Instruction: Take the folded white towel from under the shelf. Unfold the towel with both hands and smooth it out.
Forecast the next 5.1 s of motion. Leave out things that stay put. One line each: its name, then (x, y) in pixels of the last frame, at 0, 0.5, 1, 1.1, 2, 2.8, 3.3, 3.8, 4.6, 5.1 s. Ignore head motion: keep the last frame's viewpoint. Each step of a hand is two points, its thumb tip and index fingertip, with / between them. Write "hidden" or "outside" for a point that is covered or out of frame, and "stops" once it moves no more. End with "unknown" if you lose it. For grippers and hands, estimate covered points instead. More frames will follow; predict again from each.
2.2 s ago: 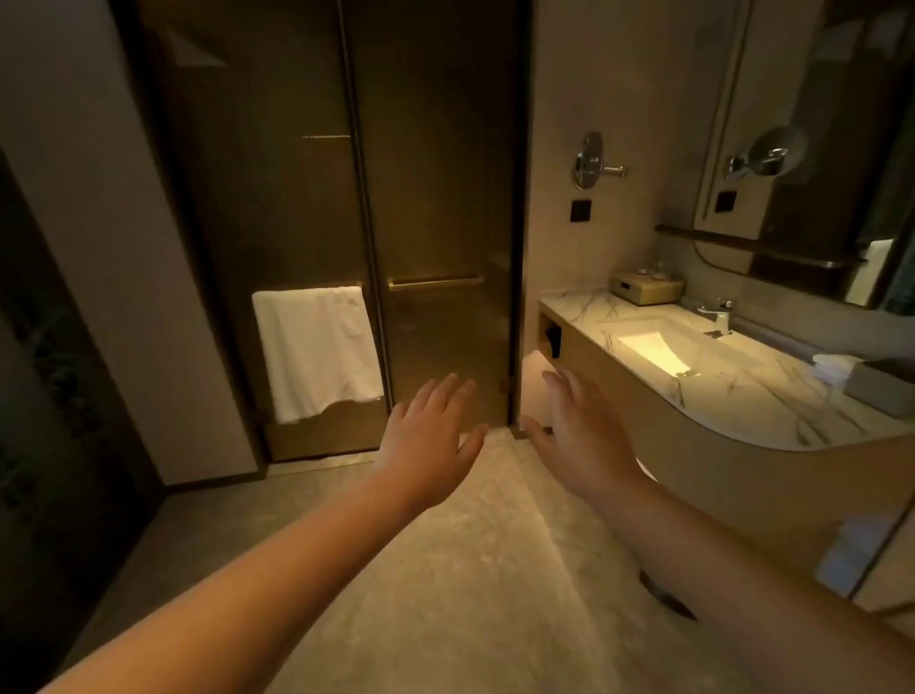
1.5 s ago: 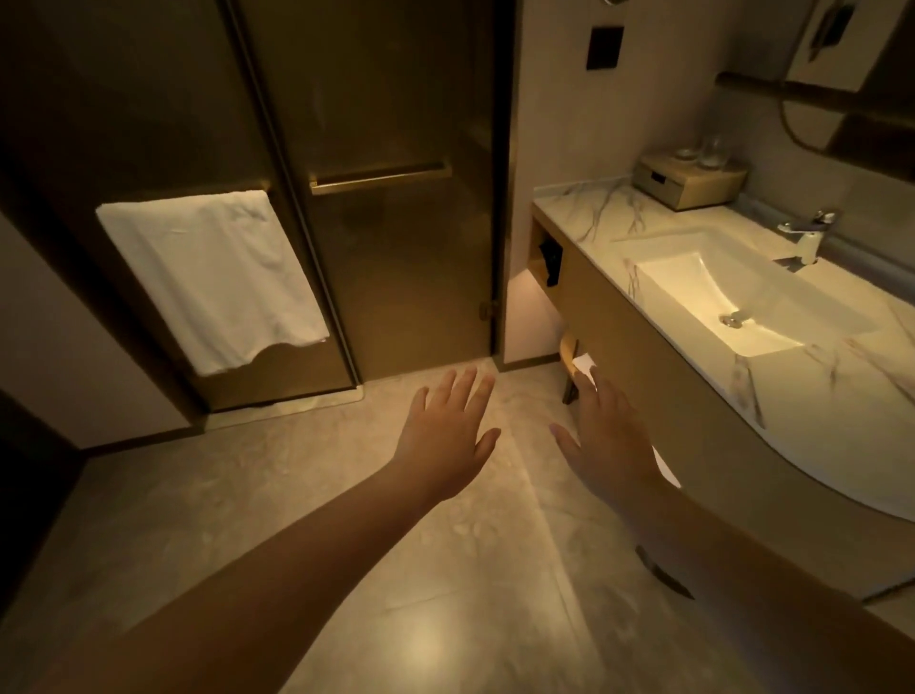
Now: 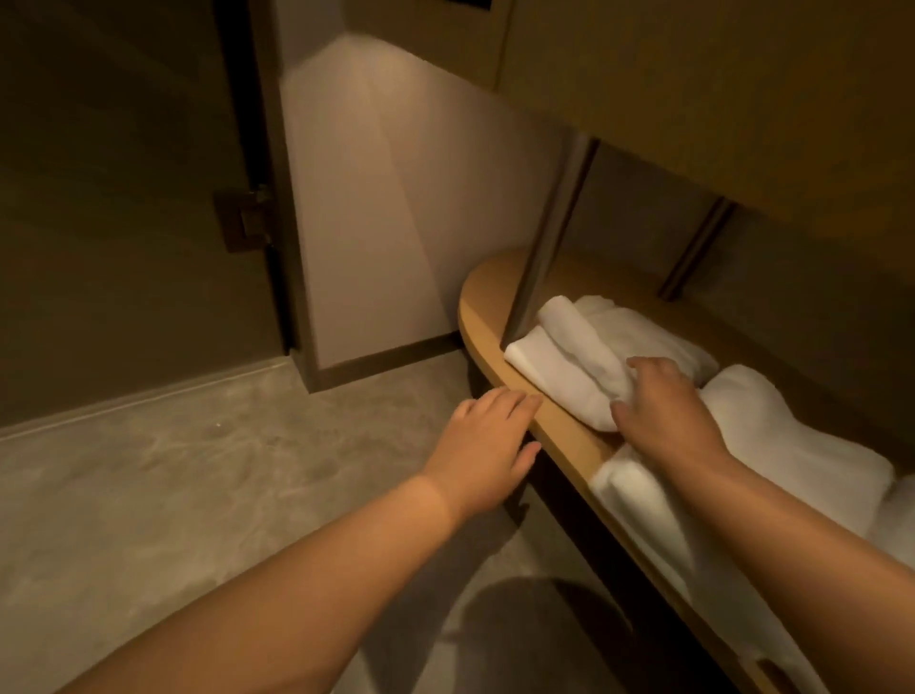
white towel: (600, 355) (606, 355) (564, 387) (564, 388) (585, 364) (294, 452) hidden hidden hidden hidden
left hand: (540, 440)/(541, 388) (582, 410)/(589, 391) (548, 457)/(543, 445) (542, 457)/(539, 444) (537, 416)/(561, 387) (229, 440)/(261, 337) unknown
right hand: (612, 400)/(628, 358) (598, 395)/(606, 375) (557, 456)/(558, 422) (555, 477)/(549, 424) (591, 457)/(571, 384) (364, 459)/(360, 346) unknown

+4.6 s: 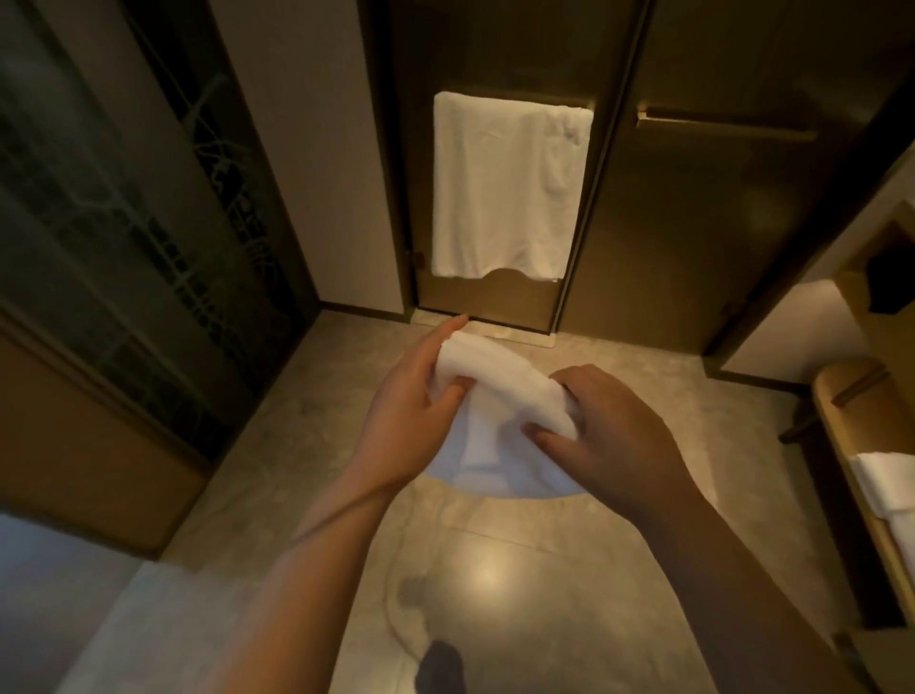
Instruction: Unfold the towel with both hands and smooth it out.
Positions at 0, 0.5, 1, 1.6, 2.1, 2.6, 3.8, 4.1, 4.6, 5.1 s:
white towel: (497, 418) (518, 494) (617, 603) (678, 619) (669, 592) (649, 568) (534, 628) (533, 602) (493, 596) (516, 552)
left hand: (470, 374)/(465, 314) (484, 447)/(479, 412) (621, 478)/(618, 456) (688, 469)/(692, 443) (643, 451)/(639, 416) (615, 445)/(615, 407) (544, 572)/(534, 487) (487, 547)/(476, 520) (533, 516)/(522, 515) (522, 503)/(533, 508)
right hand: (518, 428)/(539, 400) (539, 521)/(575, 481) (646, 592)/(641, 533) (734, 658)/(700, 622) (727, 630)/(744, 610) (777, 608)/(789, 592) (591, 529)/(581, 504) (613, 503)/(614, 490) (577, 546)/(615, 502) (474, 597)/(533, 528)

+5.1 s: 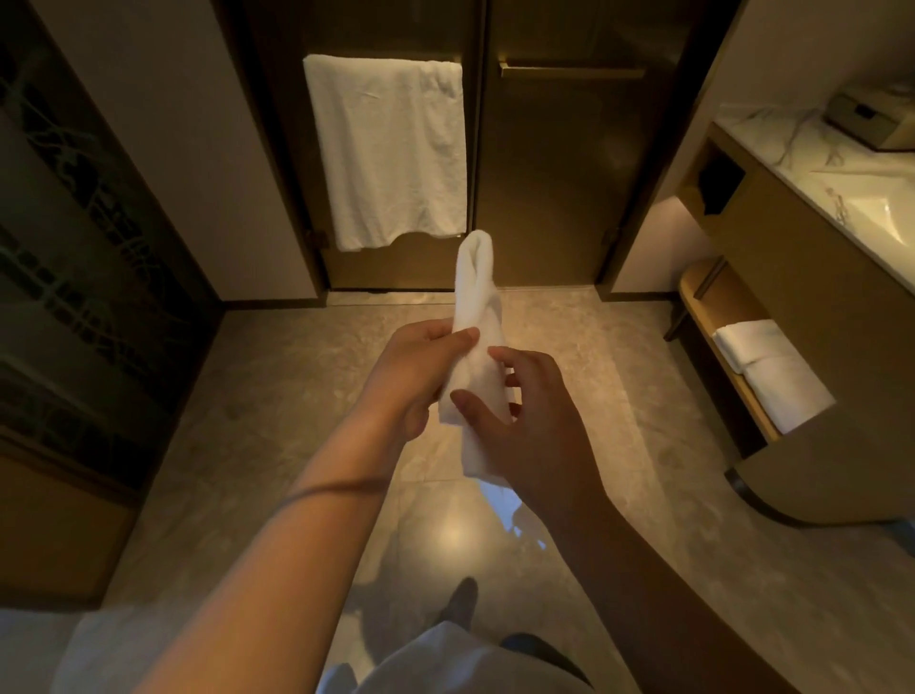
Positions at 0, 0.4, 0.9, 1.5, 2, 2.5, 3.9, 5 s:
white towel: (478, 365) (471, 412) (471, 406) (478, 402) (492, 400) (491, 417) (466, 435) (481, 442)
left hand: (474, 331)/(483, 332) (471, 368)/(466, 324) (405, 311)/(419, 271) (333, 325)/(346, 301) (303, 306)/(323, 288) (456, 332)/(488, 329) (452, 313)/(470, 313) (499, 339)/(498, 335)
right hand: (454, 392)/(487, 349) (468, 408)/(479, 344) (514, 341)/(493, 324) (639, 319)/(635, 300) (692, 324)/(690, 316) (527, 306)/(541, 303) (495, 353)/(489, 353) (508, 334)/(506, 331)

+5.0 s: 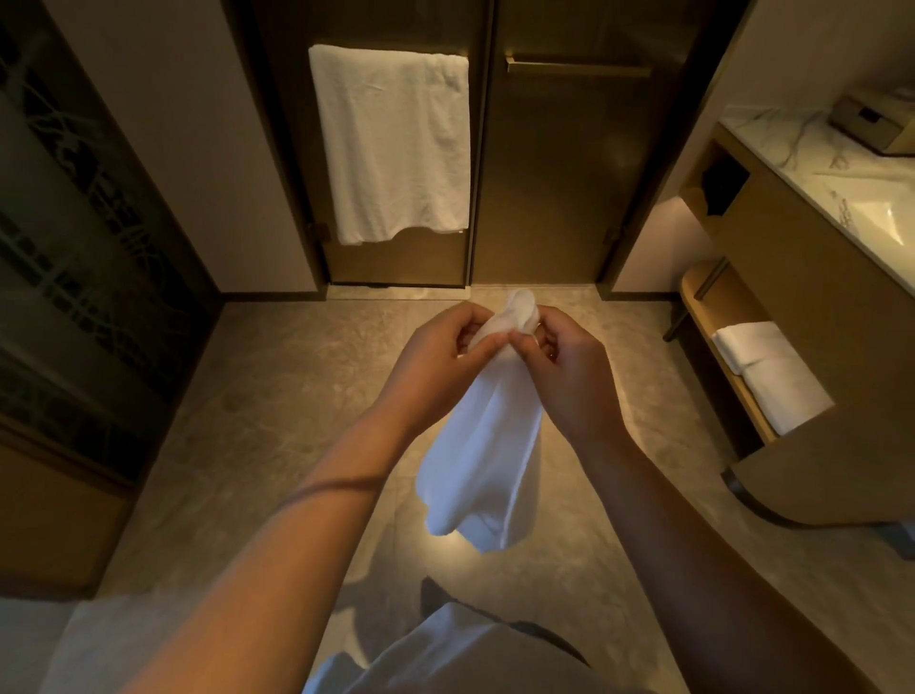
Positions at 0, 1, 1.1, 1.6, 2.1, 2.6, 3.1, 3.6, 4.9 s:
white towel: (486, 436) (488, 487) (483, 489) (514, 442) (502, 464) (487, 475) (512, 413) (488, 484) (475, 513)
left hand: (506, 334)/(505, 331) (519, 356)/(525, 358) (521, 362)/(528, 361) (480, 378)/(475, 393) (552, 349)/(553, 350) (454, 376)/(464, 363) (457, 327)/(463, 313) (510, 361)/(514, 362) (489, 399)/(499, 395)
right hand: (514, 329)/(512, 327) (523, 373)/(532, 316) (519, 376)/(517, 336) (573, 349)/(570, 339) (524, 382)/(545, 312) (550, 369)/(552, 357) (562, 349)/(584, 314) (523, 368)/(534, 349) (489, 402)/(495, 407)

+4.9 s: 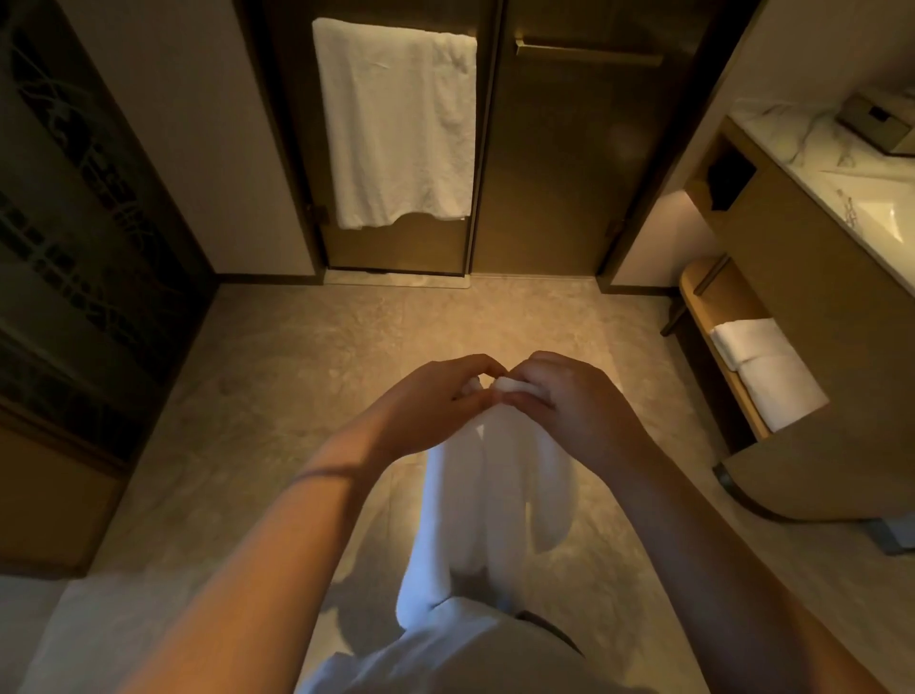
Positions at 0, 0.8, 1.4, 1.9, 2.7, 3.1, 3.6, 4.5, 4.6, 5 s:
white towel: (483, 501) (459, 399) (544, 394) (616, 330) (656, 271) (635, 225) (628, 182) (642, 174) (640, 169) (620, 174)
left hand: (500, 387)/(509, 382) (456, 329)/(455, 333) (445, 322)/(439, 323) (523, 301)/(509, 294) (583, 228)/(579, 233) (569, 188)/(568, 193) (569, 172)/(569, 174) (577, 165)/(575, 169) (576, 164)/(574, 168) (557, 167)/(557, 170)
right hand: (499, 389)/(505, 395) (585, 363)/(579, 369) (656, 308)/(653, 318) (733, 276)/(728, 276) (732, 236)/(725, 235) (711, 191)/(703, 194) (700, 170)/(695, 174) (697, 160)/(692, 167) (693, 155)/(693, 169) (684, 172)/(682, 175)

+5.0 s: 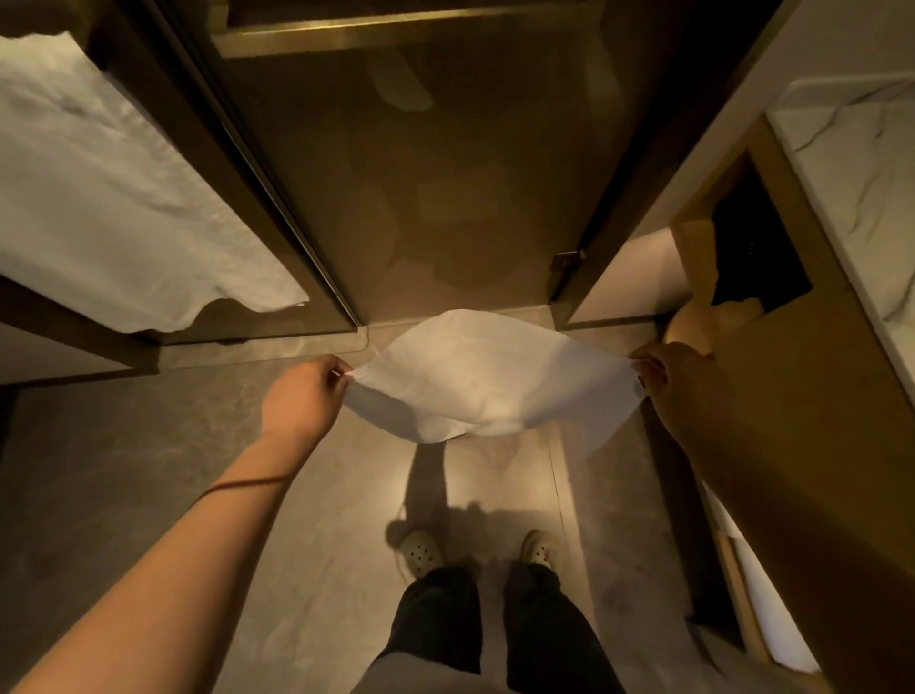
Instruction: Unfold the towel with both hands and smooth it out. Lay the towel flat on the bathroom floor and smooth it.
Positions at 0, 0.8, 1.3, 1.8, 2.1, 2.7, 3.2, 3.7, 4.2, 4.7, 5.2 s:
white towel: (489, 378) (481, 348) (479, 341) (474, 357) (475, 365) (473, 339) (472, 351) (477, 395) (473, 399) (472, 394) (470, 387)
left hand: (346, 373)/(350, 375) (364, 336)/(368, 338) (375, 315)/(376, 313) (367, 305)/(364, 300) (382, 310)/(385, 312) (345, 271)/(346, 267) (352, 321)/(354, 318) (370, 381)/(371, 379) (382, 397)/(383, 397) (417, 419)/(415, 399) (434, 406)/(431, 395)
right hand: (638, 362)/(636, 358) (594, 313)/(594, 309) (575, 291)/(571, 287) (574, 295)/(573, 288) (559, 307)/(557, 304) (586, 276)/(583, 271) (578, 308)/(577, 302) (579, 362)/(579, 360) (565, 382)/(566, 379) (548, 414)/(554, 408) (526, 403)/(532, 392)

